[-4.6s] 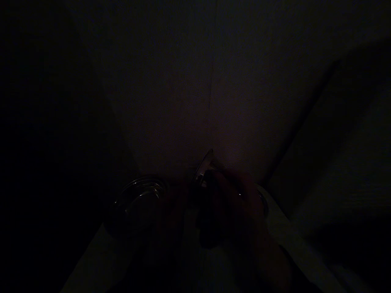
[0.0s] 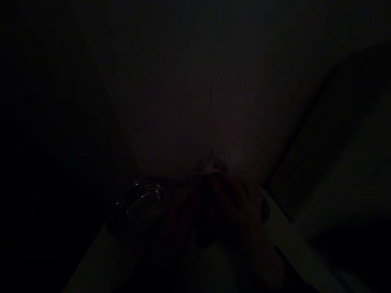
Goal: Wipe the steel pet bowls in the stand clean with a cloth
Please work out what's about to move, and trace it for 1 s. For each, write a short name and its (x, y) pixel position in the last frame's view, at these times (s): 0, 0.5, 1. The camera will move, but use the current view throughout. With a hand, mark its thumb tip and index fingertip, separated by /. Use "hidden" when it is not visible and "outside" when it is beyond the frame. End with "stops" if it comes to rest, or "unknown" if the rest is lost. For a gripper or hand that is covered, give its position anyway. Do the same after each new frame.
right hand: (212, 194)/(208, 176) (218, 190)/(214, 174) (220, 188)/(215, 172)

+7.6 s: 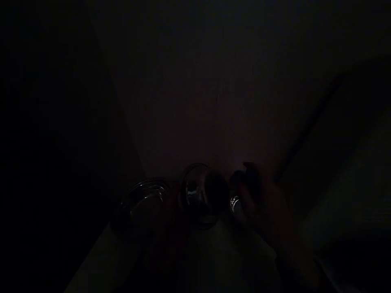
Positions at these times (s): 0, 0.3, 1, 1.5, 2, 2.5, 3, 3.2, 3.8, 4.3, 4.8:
steel pet bowl: hidden (200, 197) (200, 193) (201, 190) (206, 190) (210, 194) (212, 189) (214, 191) (214, 192) (213, 191) (208, 195)
dark blue cloth: (247, 184) (221, 192) (218, 191) (223, 199) (224, 203) (231, 206) (228, 208) (237, 213) (235, 213) (226, 212) (232, 205)
right hand: (240, 179)/(245, 163) (223, 205)/(216, 185) (225, 203)/(215, 184) (215, 215)/(206, 202) (218, 208)/(210, 201) (226, 210)/(217, 197) (214, 215)/(209, 208) (228, 204)/(222, 195) (228, 206)/(220, 196) (219, 218)/(206, 205) (230, 212)/(220, 190)

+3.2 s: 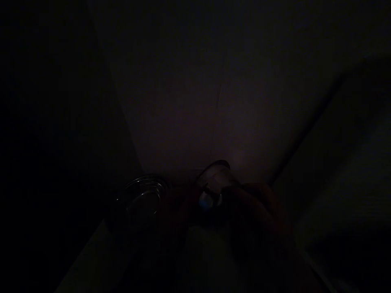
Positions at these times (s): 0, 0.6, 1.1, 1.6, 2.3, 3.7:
steel pet bowl: (215, 190) (214, 190) (214, 189) (209, 194) (210, 194) (210, 202)
dark blue cloth: (239, 212) (237, 212) (228, 211) (235, 204) (234, 203) (236, 215)
left hand: (197, 182)/(199, 187) (201, 183)/(200, 188) (199, 181)/(201, 185) (192, 179)/(196, 186) (189, 176)/(193, 184) (200, 184)/(201, 190)
right hand: (229, 203)/(224, 193) (230, 205)/(221, 195) (220, 217)/(207, 204) (232, 211)/(222, 188) (224, 215)/(216, 201) (225, 198)/(218, 185)

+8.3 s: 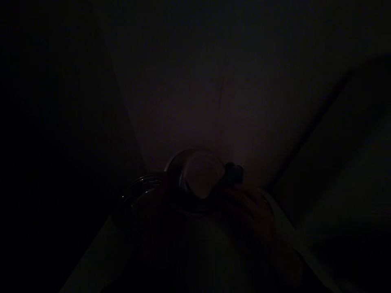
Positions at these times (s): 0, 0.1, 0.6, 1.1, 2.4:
steel pet bowl: (196, 181) (200, 184) (198, 184) (205, 191) (210, 203)
dark blue cloth: (229, 186) (229, 189) (222, 189) (225, 202) (229, 197)
left hand: (171, 171)/(180, 165) (173, 171)/(182, 165) (174, 173)/(186, 169) (184, 174)/(190, 173) (192, 181)/(195, 181)
right hand: (228, 208)/(212, 201) (220, 214)/(203, 205) (212, 215)/(197, 202) (219, 203)/(208, 187) (224, 199)/(211, 187)

